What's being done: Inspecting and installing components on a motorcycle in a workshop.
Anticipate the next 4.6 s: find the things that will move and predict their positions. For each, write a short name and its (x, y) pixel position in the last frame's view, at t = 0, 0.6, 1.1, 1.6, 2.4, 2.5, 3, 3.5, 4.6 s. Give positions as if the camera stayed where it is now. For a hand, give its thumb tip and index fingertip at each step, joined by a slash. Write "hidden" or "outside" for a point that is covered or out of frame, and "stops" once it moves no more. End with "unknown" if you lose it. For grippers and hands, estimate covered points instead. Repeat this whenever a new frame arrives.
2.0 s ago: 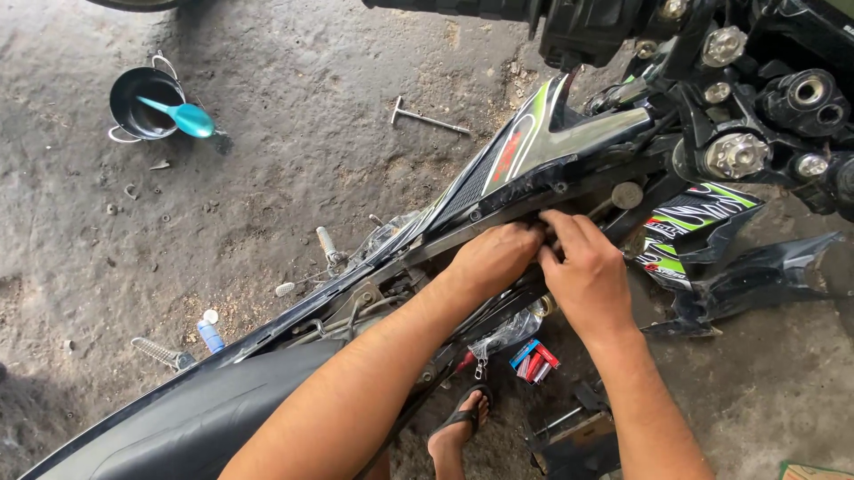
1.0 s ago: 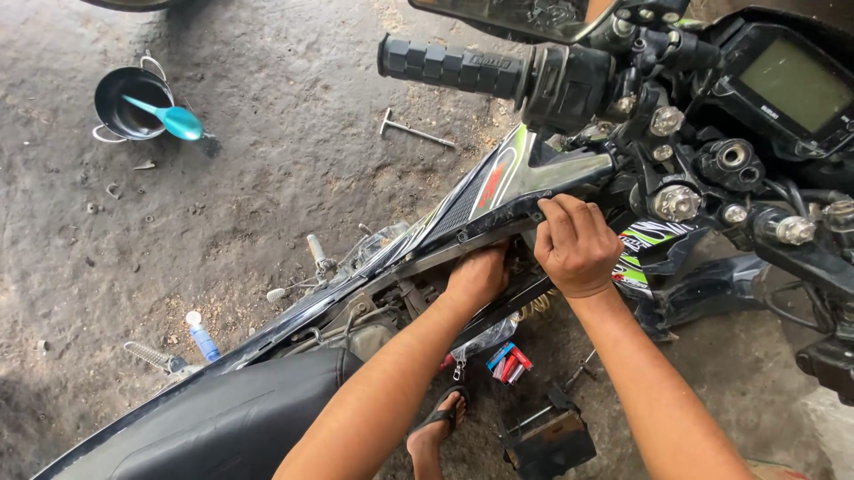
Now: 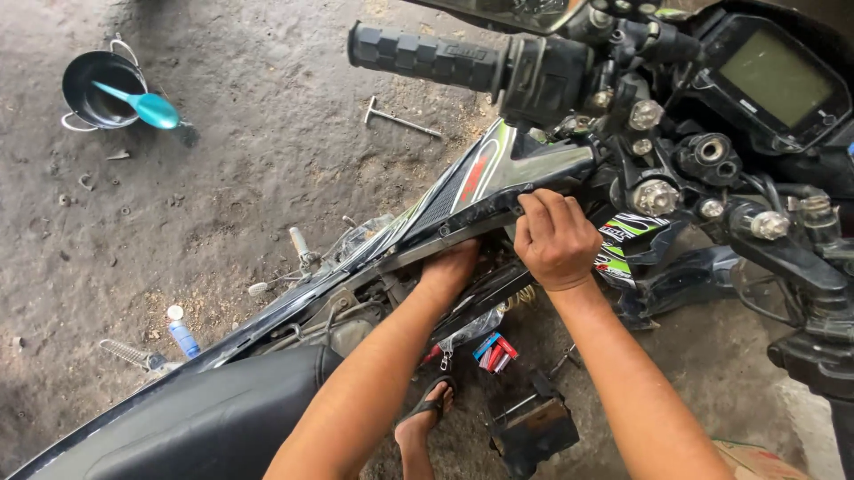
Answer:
left hand: (471, 237)/(472, 209) (478, 260)/(468, 222) (470, 260)/(463, 236) (463, 262)/(464, 245) (459, 257)/(450, 256) (461, 255)/(457, 246) (448, 256)/(452, 246) (449, 257)/(458, 235) (456, 260)/(454, 246)
right hand: (533, 206)/(525, 192) (525, 206)/(520, 193) (524, 210)/(519, 196) (518, 210)/(512, 196) (512, 205)/(510, 191) (512, 206)/(509, 192) (507, 210)/(507, 194) (497, 210)/(499, 196) (491, 206)/(496, 192)

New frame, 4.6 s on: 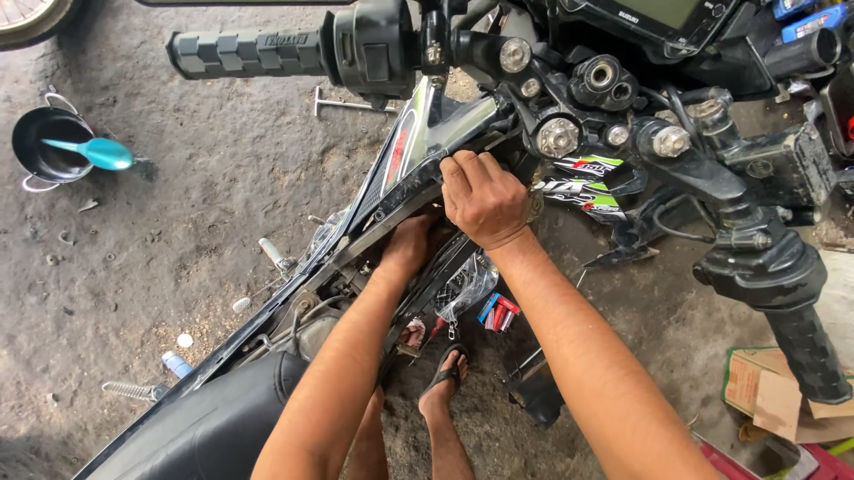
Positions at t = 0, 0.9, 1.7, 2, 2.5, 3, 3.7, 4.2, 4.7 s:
left hand: (448, 229)/(445, 215) (435, 225)/(432, 217) (433, 225)/(427, 214) (430, 232)/(429, 214) (427, 239)/(423, 236) (421, 232)/(419, 232) (421, 234)/(407, 232) (386, 202)/(391, 177) (379, 156)/(388, 142)
right hand: (448, 173)/(446, 157) (440, 167)/(439, 155) (436, 167)/(437, 158) (437, 173)/(437, 169) (430, 173)/(432, 167) (432, 186)/(431, 178) (426, 192)/(417, 182) (502, 240)/(507, 234) (444, 223)/(467, 210)

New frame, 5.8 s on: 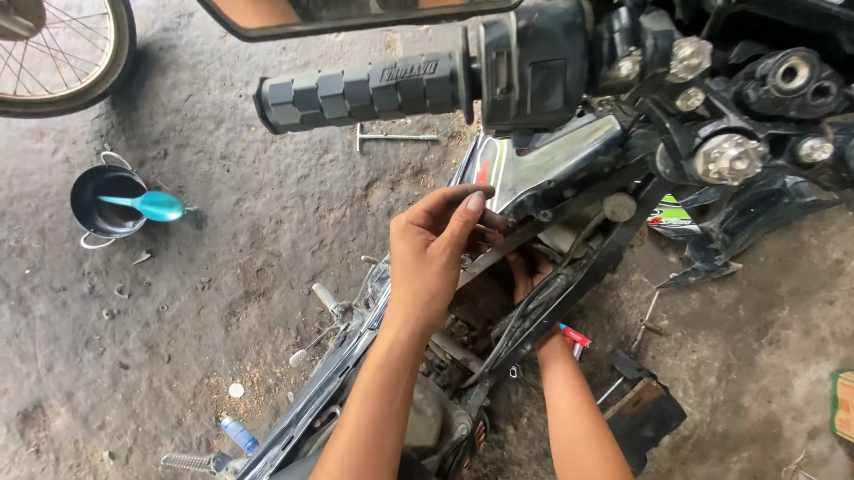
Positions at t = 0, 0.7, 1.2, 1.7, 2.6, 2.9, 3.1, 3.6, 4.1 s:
left hand: (477, 201)/(490, 193) (533, 215)/(542, 213) (534, 222)/(546, 217) (546, 228)/(554, 225) (529, 230)/(537, 225) (537, 234)/(543, 227) (533, 238)/(541, 231) stops
right hand: (512, 251)/(513, 239) (521, 246)/(508, 247) (548, 246)/(520, 236) (522, 245)/(512, 255) (520, 256)/(515, 254) (512, 249)/(506, 250) (510, 254)/(514, 262) (527, 253)/(519, 257) (514, 252)/(512, 252)

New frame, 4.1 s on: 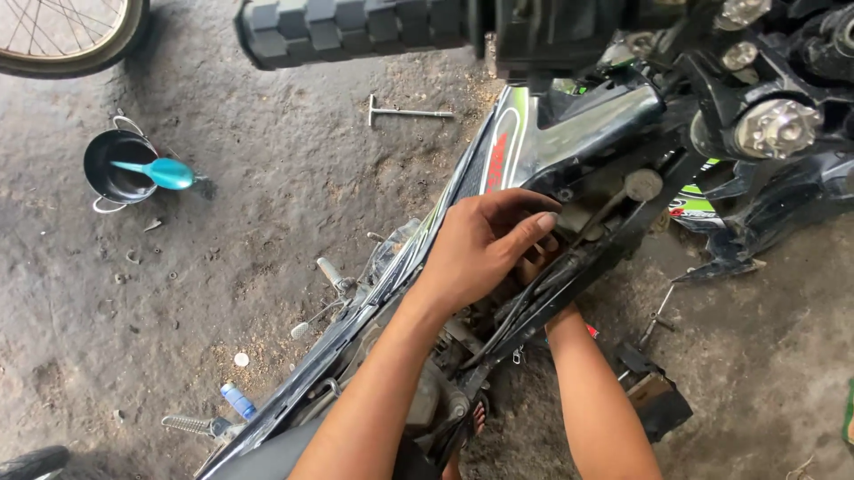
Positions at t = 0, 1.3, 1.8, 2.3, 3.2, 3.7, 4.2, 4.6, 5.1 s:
left hand: (547, 222)/(554, 213) (556, 247)/(553, 227) (561, 258)/(561, 231) (564, 268)/(564, 236) (570, 274)/(568, 237) (558, 273)/(558, 238) stops
right hand: (528, 239)/(526, 240) (532, 228)/(507, 215) (534, 232)/(515, 216) (545, 236)/(523, 224) (536, 254)/(523, 236) (533, 257)/(523, 235) (529, 261)/(520, 241) (524, 277)/(515, 259) (524, 278)/(516, 261)

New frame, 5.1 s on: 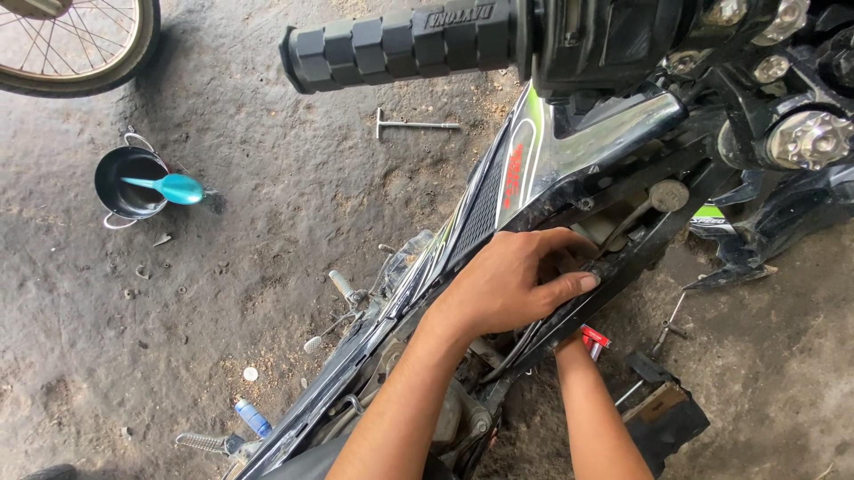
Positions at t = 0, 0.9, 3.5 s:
metal socket wrench: (669, 324) (669, 324) (676, 281)
left hand: (592, 285)/(587, 249) (560, 285)/(551, 269) unknown
right hand: (538, 287)/(529, 270) (533, 290)/(525, 277) (695, 268)/(686, 247)

